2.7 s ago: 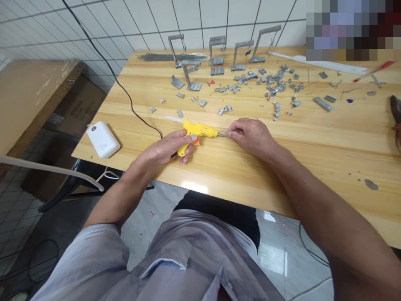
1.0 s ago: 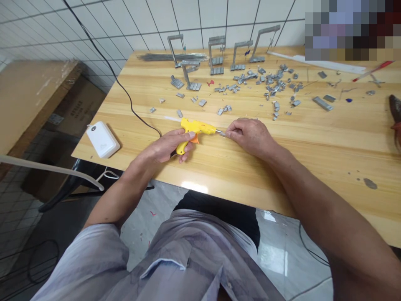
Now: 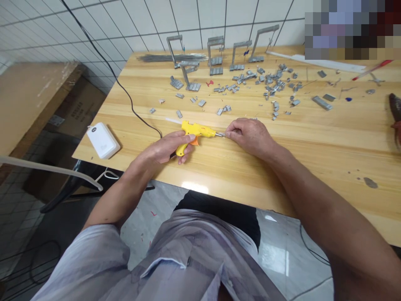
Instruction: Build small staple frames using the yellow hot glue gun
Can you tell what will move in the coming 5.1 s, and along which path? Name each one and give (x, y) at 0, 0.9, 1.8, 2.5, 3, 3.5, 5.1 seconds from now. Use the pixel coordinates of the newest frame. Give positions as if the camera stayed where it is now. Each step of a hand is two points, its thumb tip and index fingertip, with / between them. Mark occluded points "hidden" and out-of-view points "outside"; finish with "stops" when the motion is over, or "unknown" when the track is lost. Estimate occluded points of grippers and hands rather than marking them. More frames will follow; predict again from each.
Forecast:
yellow hot glue gun: (194, 130) (196, 131) (132, 93) (141, 107) (133, 102) (136, 79) (143, 88)
left hand: (200, 140)/(190, 144) (202, 139)/(190, 146) (137, 93)/(139, 102) (148, 107)/(146, 113) (142, 106)/(140, 111) (141, 89)/(138, 83) unknown
right hand: (229, 133)/(226, 136) (228, 133)/(227, 135) (229, 133)/(228, 137) (229, 133)/(229, 137) (228, 134)/(228, 138) (229, 135)/(227, 140) (221, 136)/(225, 139)

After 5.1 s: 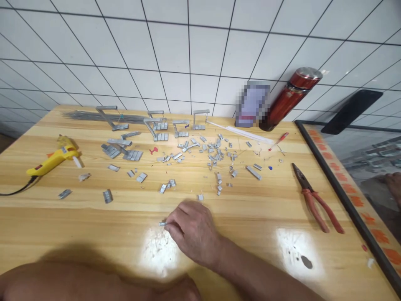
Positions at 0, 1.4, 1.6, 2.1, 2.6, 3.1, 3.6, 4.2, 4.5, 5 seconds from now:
small strip of staples: (164, 224) (165, 221) (168, 212) (174, 215) (180, 219) stops
right hand: (163, 223)/(169, 226) (166, 221)/(169, 223) (172, 213)/(172, 217) (186, 213)/(187, 220) (187, 219)/(184, 212) (186, 217)/(183, 217) stops

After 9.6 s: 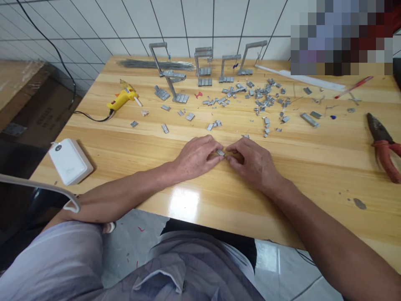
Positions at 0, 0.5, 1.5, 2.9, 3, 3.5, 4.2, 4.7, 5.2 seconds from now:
small strip of staples: (221, 153) (220, 156) (222, 156) (226, 149) (226, 148) (225, 151) (225, 151) (230, 148) (225, 148)
left hand: (218, 154)/(220, 151) (220, 160)/(219, 154) (218, 155)/(219, 158) (224, 152)/(222, 151) (224, 152)/(222, 150) (221, 154)/(222, 152) (224, 154)/(220, 152) (231, 148)/(223, 150) (227, 154)/(222, 148)
right hand: (230, 155)/(227, 153) (229, 156)/(225, 154) (228, 156)/(224, 157) (232, 153)/(228, 148) (231, 154)/(228, 148) (231, 153)/(228, 151) (230, 153)/(230, 146) (235, 149)/(233, 141) (234, 150)/(232, 143)

